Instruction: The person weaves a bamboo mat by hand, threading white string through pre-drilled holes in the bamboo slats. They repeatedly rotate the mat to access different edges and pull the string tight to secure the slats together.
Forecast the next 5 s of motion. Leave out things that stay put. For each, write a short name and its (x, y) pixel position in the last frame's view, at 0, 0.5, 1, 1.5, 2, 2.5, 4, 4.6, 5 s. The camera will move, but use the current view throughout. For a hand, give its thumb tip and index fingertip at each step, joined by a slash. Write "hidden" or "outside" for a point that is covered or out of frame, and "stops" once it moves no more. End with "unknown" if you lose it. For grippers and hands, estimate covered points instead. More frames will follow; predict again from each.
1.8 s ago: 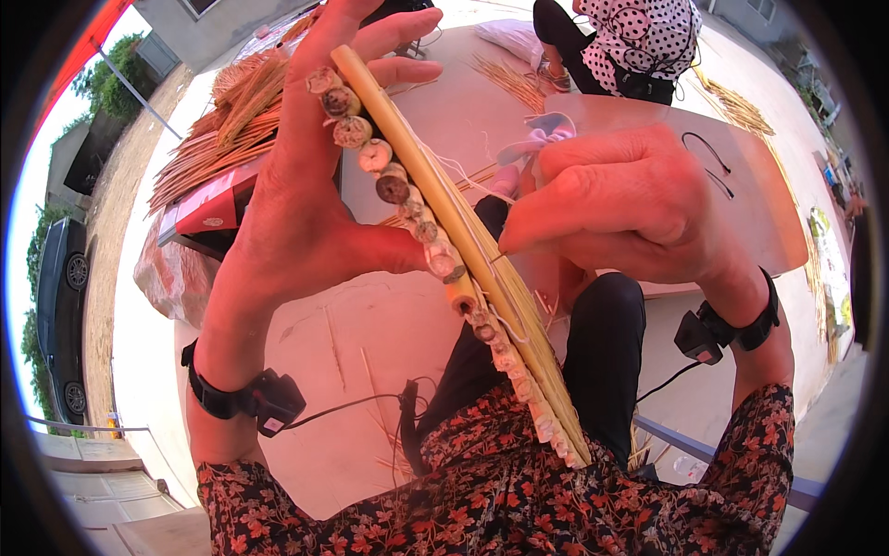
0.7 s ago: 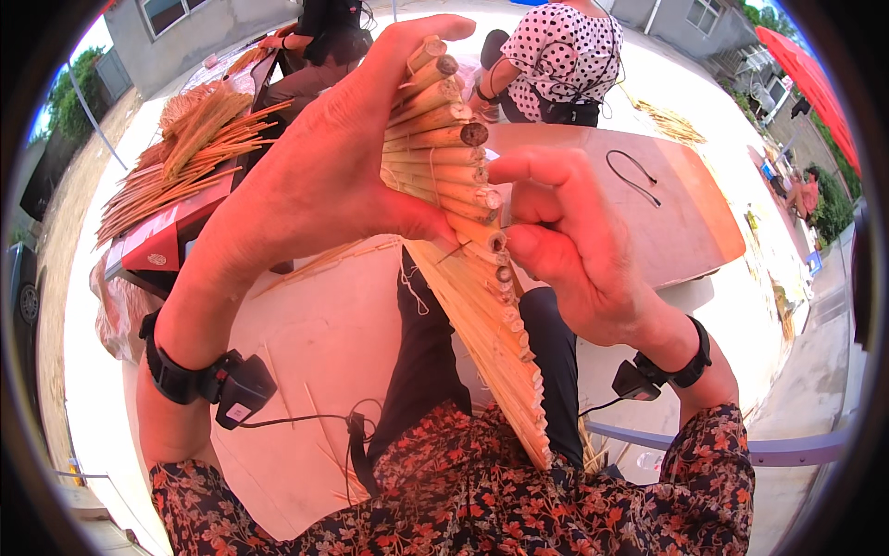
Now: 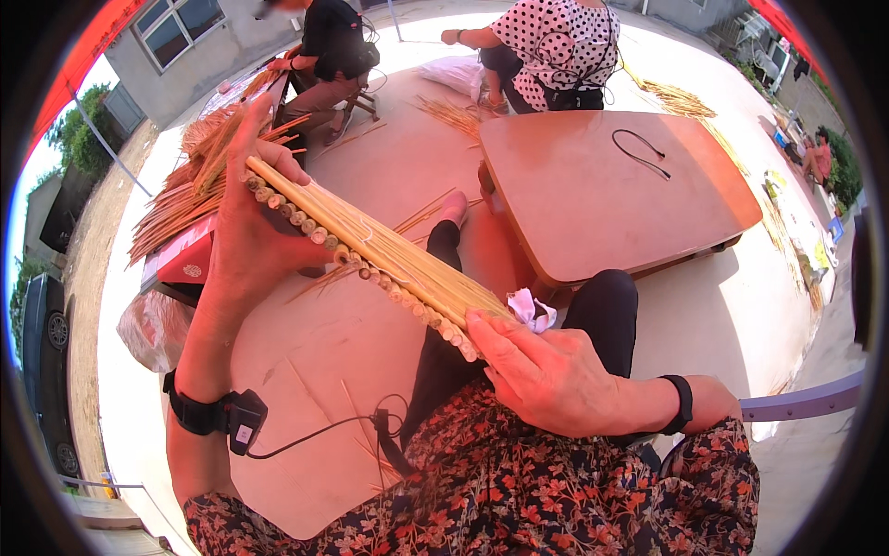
bamboo slat mat: (382, 254) (437, 253) (502, 258) (491, 254) (491, 263) (491, 263) (498, 257) (498, 256) (488, 258)
white string: (472, 302) (497, 321) (497, 321) (497, 321) (497, 321) (497, 321) (530, 306) (533, 300) (500, 235)
left hand: (333, 241)/(278, 104) (374, 356)/(299, 359) (580, 341)/(584, 338) (583, 329)/(590, 317) (513, 158)/(525, 171) (455, 138)/(469, 146) (561, 299)/(557, 293) (556, 299)/(553, 299) (460, 148)/(460, 154)
right hand: (507, 375)/(482, 323) (625, 323)/(621, 307) (635, 275)/(631, 263) (605, 312)/(604, 304) (616, 303)/(621, 290) (417, 305)/(413, 280) (616, 330)/(606, 328) (599, 327)/(583, 323) (595, 321)/(579, 317)

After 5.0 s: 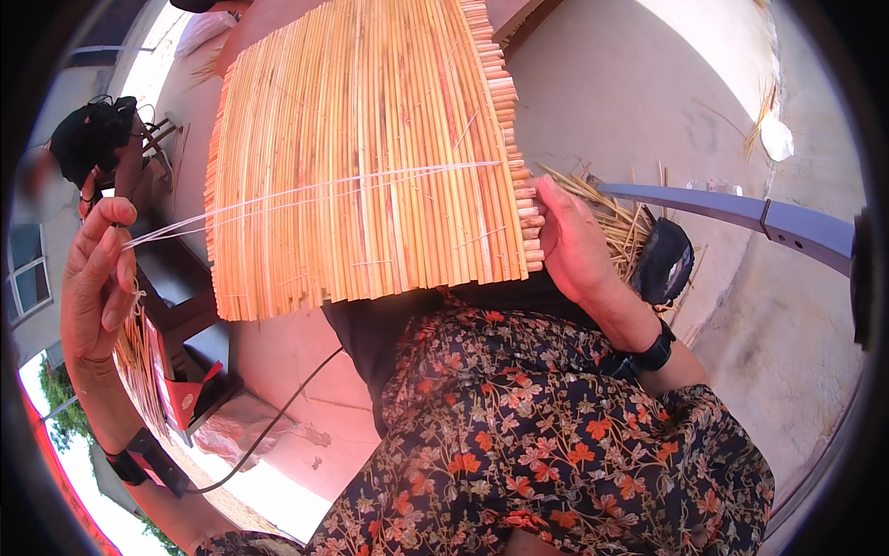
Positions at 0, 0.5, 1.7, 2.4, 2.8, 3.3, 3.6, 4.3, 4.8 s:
bamboo slat mat: (361, 153) (366, 140) (302, 121) (262, 166) (322, 149) (322, 154) (315, 158) (342, 149) (343, 147)
white string: (292, 195) (487, 170) (598, 89) (456, 240) (481, 203) (518, 188) (518, 217) (560, 187) (560, 215)
metal sewing needle: hidden hidden (665, 91) hidden hidden hidden hidden (565, 145) (535, 105)
left hand: (109, 228)/(128, 216) (500, 290)/(508, 220) (440, 259)/(435, 174) (266, 343)/(201, 302) (420, 292)/(412, 247) (446, 300)/(447, 265) (448, 300)/(443, 265) (505, 285)/(516, 248) (500, 290)/(512, 253)
right hand: (543, 179)/(511, 187) (564, 166)/(557, 156) (672, 111)/(658, 104) (615, 233)/(620, 231) (512, 156)/(505, 175) (603, 152)/(605, 157) (576, 158)/(578, 157) stops

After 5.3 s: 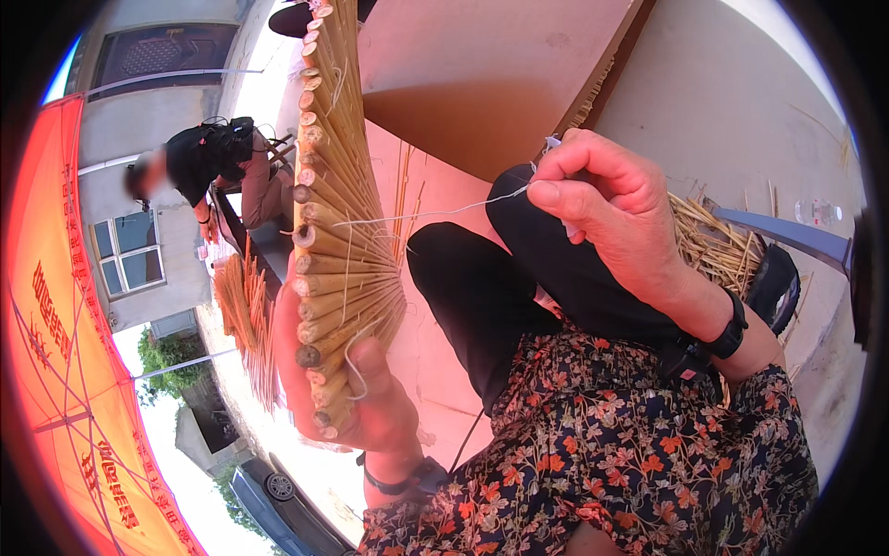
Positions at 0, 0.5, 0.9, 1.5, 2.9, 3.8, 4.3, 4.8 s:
bamboo slat mat: (344, 222) (293, 167) (281, 195) (240, 266) (178, 316) (457, 79) (463, 79) (457, 67)
white string: (444, 211) (254, 235) (251, 258) (396, 309) (241, 486) (506, 265) (475, 260) (524, 191)
left hand: (366, 338)/(292, 293) (278, 350)/(225, 318) (270, 374)/(223, 333) (230, 388)/(206, 360) (259, 555)/(214, 470) (371, 179)/(369, 198) (377, 176)/(382, 187) (386, 185)/(386, 188)
right hand: (543, 195)/(538, 193) (306, 252)/(306, 243) (291, 279)/(302, 263) (521, 212)/(520, 210) (272, 537)/(245, 555) (602, 213)/(602, 203) (547, 253)/(545, 216) (553, 170)/(548, 185)

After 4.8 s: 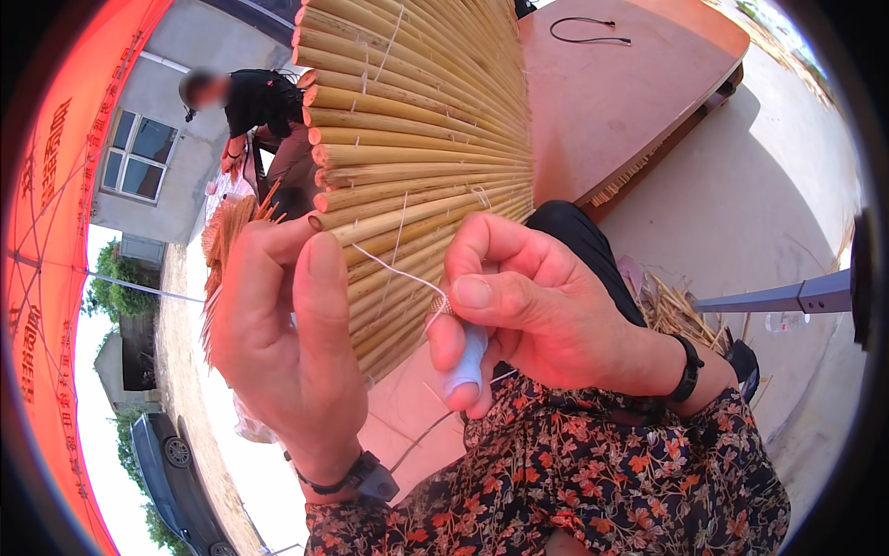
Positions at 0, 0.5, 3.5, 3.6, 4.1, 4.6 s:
bamboo slat mat: (424, 153) (440, 135) (386, 218) (364, 196) (327, 136) (349, 114)
white string: (424, 285) (380, 293) (400, 376) (384, 359) (359, 345) (321, 358)
metal sewing needle: hidden hidden hidden hidden (422, 338) (248, 306)
left hand: (315, 237)/(322, 233) (326, 240)/(332, 243) (202, 209)/(218, 227) (186, 200)/(207, 194) (153, 261)/(170, 268) (156, 296)/(174, 253)
right hand: (455, 279)/(451, 287) (407, 331)/(421, 308) (575, 310)/(566, 299) (581, 308)/(576, 304) (475, 353)/(486, 342) (346, 325)/(291, 297)

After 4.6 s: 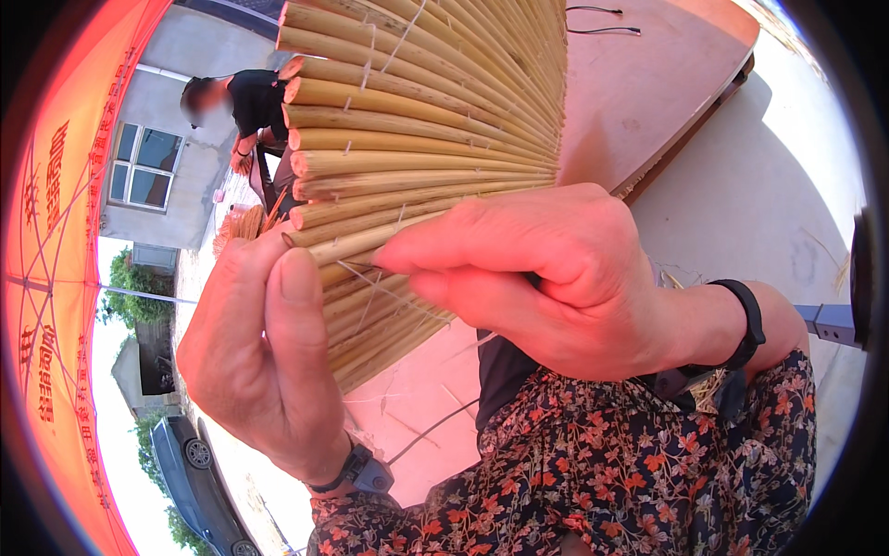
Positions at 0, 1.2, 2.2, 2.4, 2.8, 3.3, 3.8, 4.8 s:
bamboo slat mat: (438, 146) (360, 103) (467, 206) (471, 232) (451, 272) (569, 326) (548, 324) (536, 326)
white string: (410, 303) (360, 323) (419, 450) (414, 471) (423, 464) (523, 467) hidden hidden
metal sewing needle: (361, 264) (303, 221) (375, 358) (386, 393) (400, 400) hidden hidden hidden
left hand: (282, 252)/(295, 225) (260, 211)/(258, 177) (350, 350)/(309, 324) (353, 395)/(313, 360) (375, 416)/(340, 380) (507, 434)/(448, 408) (505, 431)/(455, 398) (493, 438)/(440, 403)
right hand: (429, 283)/(395, 259) (373, 243)/(344, 228) (428, 389)/(417, 375) (433, 434)/(421, 425) (435, 431)/(425, 424) (525, 436)/(510, 422) (540, 417)/(524, 406) (529, 427)/(512, 402)

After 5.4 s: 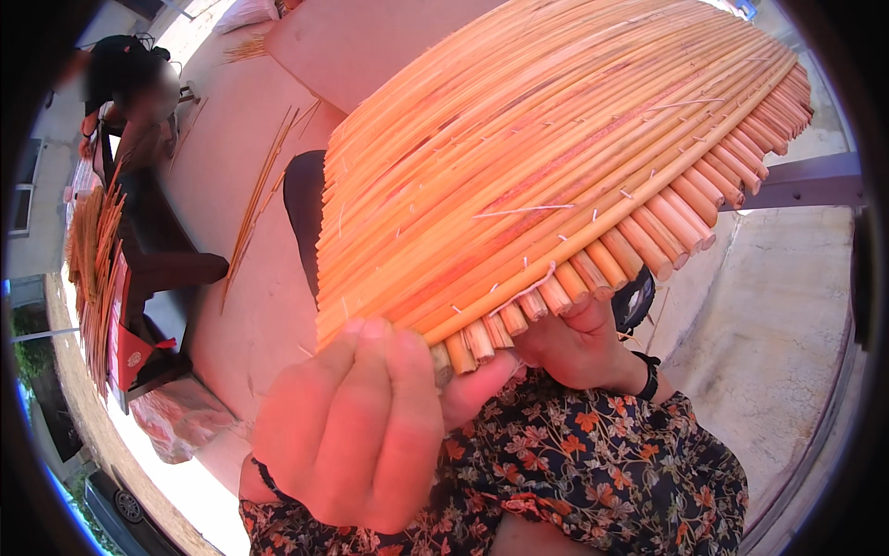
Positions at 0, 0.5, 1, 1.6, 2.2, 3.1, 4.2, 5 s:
bamboo slat mat: (535, 167) (584, 89) (211, 16) (234, 25) (199, 48) (218, 21) (373, 91) (400, 164)
white string: hidden (463, 428) (375, 408) (231, 217) (139, 179) (134, 151) (366, 326) hidden
metal sewing needle: hidden hidden hidden (142, 144) (123, 160) (121, 139) hidden hidden
left hand: (477, 354)/(397, 331) (402, 352)/(293, 343) (107, 193)/(102, 224) (109, 148)/(111, 175) (77, 179)/(92, 205) (75, 157)/(89, 179) (315, 313)/(226, 283) (395, 302)/(318, 283)
right hand: (500, 332)/(470, 306) (463, 339)/(435, 352) (502, 333)/(484, 335) (197, 158)/(162, 142) (188, 174)/(150, 159) (193, 140)/(151, 134) (353, 281)/(330, 251) (427, 296)/(420, 298)

